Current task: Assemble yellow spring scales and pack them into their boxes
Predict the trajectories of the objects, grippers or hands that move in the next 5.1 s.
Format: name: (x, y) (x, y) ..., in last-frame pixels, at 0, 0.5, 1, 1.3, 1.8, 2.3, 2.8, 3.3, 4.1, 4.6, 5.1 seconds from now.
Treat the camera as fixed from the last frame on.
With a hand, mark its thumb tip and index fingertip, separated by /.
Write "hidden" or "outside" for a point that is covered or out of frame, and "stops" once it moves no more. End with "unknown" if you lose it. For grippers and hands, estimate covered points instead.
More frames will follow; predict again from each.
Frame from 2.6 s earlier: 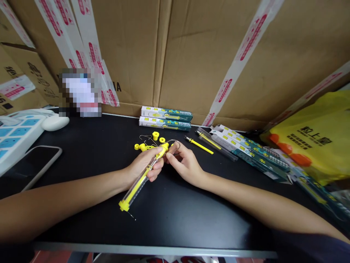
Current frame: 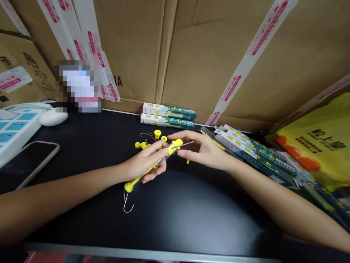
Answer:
yellow spring scale with clear tube and hook: (154, 166) (154, 171) (154, 169) (155, 169) (160, 167) (164, 165) (158, 171) (170, 165) (160, 152) (156, 171) (163, 164)
left hand: (171, 150)/(170, 155) (175, 164)/(171, 174) (170, 160)/(174, 172) (171, 157)/(173, 171) (172, 159)/(172, 171) (174, 161)/(169, 172) (172, 166)/(163, 181) (174, 168)/(162, 176) (169, 147)/(166, 156) (173, 155)/(168, 164) (176, 165)/(166, 171)
right hand: (178, 154)/(170, 141) (179, 172)/(171, 160) (184, 166)/(176, 153) (183, 164)/(177, 156) (180, 163)/(178, 156) (181, 170)/(177, 158) (178, 174)/(178, 167) (176, 173)/(179, 166) (181, 146)/(170, 135) (171, 157)/(167, 154) (186, 141)/(188, 158)

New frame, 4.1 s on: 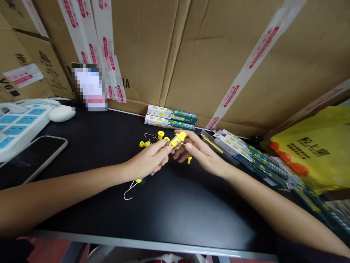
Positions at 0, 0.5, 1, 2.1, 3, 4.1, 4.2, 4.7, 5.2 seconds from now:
yellow spring scale with clear tube and hook: (165, 150) (160, 168) (167, 162) (165, 161) (188, 152) (188, 138) (189, 139) (185, 146) (197, 143)
left hand: (174, 146)/(170, 154) (177, 153)/(172, 162) (180, 162)/(170, 168) (172, 141)/(172, 159) (174, 171)/(174, 170) (169, 153)/(175, 147) (171, 156)/(176, 148) (173, 166)/(179, 149) (176, 171)/(181, 152)
right hand: (186, 145)/(175, 135) (175, 155)/(171, 152) (190, 141)/(190, 158) (186, 139)/(186, 144) (200, 128)/(200, 136) (209, 118)/(206, 125) (208, 117)/(204, 125) (199, 123)/(191, 133) (212, 117)/(193, 126)

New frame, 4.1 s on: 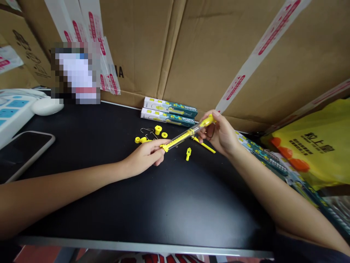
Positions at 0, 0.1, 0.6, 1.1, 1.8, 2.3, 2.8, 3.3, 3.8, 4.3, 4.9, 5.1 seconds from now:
yellow spring scale with clear tube and hook: (187, 134) (188, 135) (184, 142) (197, 139) (209, 129) (196, 133) (201, 130) (203, 130) (199, 134) (205, 132) stops
left hand: (166, 151)/(173, 143) (168, 154)/(174, 145) (170, 164)/(177, 146) (173, 169)/(179, 149) (178, 168)/(168, 166) (172, 164)/(168, 163) (171, 160)/(170, 155) (176, 168)/(174, 166) (179, 166)/(169, 164) (176, 163)/(176, 167) (176, 164)/(177, 169) (175, 165)/(177, 170)
right hand: (211, 112)/(207, 119) (210, 111)/(204, 119) (199, 118)/(190, 129) (214, 111)/(192, 121) (233, 98)/(217, 109) (214, 108)/(200, 116) (222, 104)/(209, 113) (227, 104)/(215, 113) (224, 108)/(212, 116) (234, 102)/(218, 112) (220, 105)/(207, 116) (223, 104)/(210, 115)

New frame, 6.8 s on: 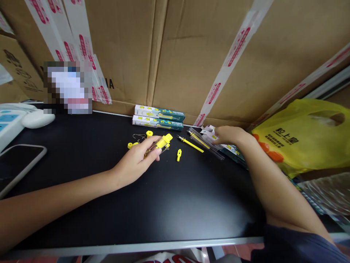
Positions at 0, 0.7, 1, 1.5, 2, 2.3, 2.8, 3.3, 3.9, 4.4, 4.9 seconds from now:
yellow spring scale with clear tube and hook: (156, 147) (147, 147) (147, 151) (157, 157) (156, 158) (152, 154) (139, 140) (150, 154) (153, 156) (151, 157) (151, 166)
long white and teal scale box: hidden (184, 152) (179, 160) (187, 169) (189, 167) (182, 165) (196, 177) (199, 180) (184, 160) (186, 156) (180, 167)
left hand: (161, 149)/(164, 141) (164, 150)/(159, 140) (162, 155)/(156, 141) (165, 170)/(161, 160) (165, 170)/(160, 163) (166, 164)/(162, 155) (160, 144)/(148, 141) (160, 154)/(157, 153) (164, 161)/(158, 160) (158, 165)/(155, 166) (151, 173)/(152, 173)

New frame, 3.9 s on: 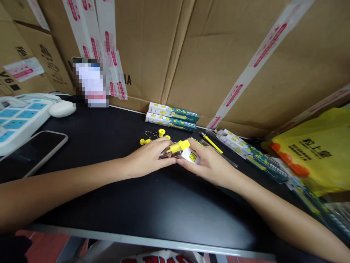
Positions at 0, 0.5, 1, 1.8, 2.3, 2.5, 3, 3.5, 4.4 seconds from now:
yellow spring scale with clear tube and hook: (165, 153) (163, 154) (162, 162) (168, 156) (181, 143) (177, 155) hidden hidden hidden
long white and teal scale box: (198, 160) (201, 157) (193, 168) (189, 169) (202, 153) (194, 163) (186, 166) (188, 162) (190, 160)
left hand: (176, 159)/(170, 157) (170, 163)/(166, 163) (162, 169)/(162, 170) (170, 163)/(173, 149) (162, 135)/(160, 133) (172, 151)/(171, 148) (178, 159)/(176, 154) (176, 158)/(175, 158) (167, 157)/(173, 150)
right hand: (178, 161)/(181, 153) (184, 162)/(178, 144) (177, 173)/(178, 155) (180, 170)/(172, 159) (191, 154)/(187, 143) (183, 164)/(180, 151) (175, 168)/(177, 152) (177, 164)/(181, 149) (181, 165)/(178, 154)

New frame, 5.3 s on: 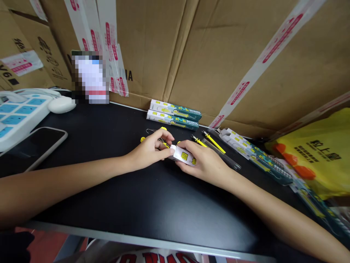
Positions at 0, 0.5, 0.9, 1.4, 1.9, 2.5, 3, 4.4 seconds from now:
long white and teal scale box: (190, 159) (190, 158) (187, 152) (179, 151) (176, 151) (175, 149) (182, 147) (177, 111)
left hand: (174, 151)/(172, 142) (176, 150)/(167, 153) (167, 137)/(155, 137) (153, 136)/(141, 136) (150, 133)/(141, 136) (148, 130)/(138, 134) (151, 137)/(143, 141) (153, 113)/(150, 101)
right hand: (179, 162)/(176, 150) (177, 161)/(176, 151) (189, 170)/(190, 149) (200, 171)/(208, 156) (208, 174)/(206, 162) (211, 166)/(206, 156) (211, 166)/(213, 155) (204, 128)/(205, 124)

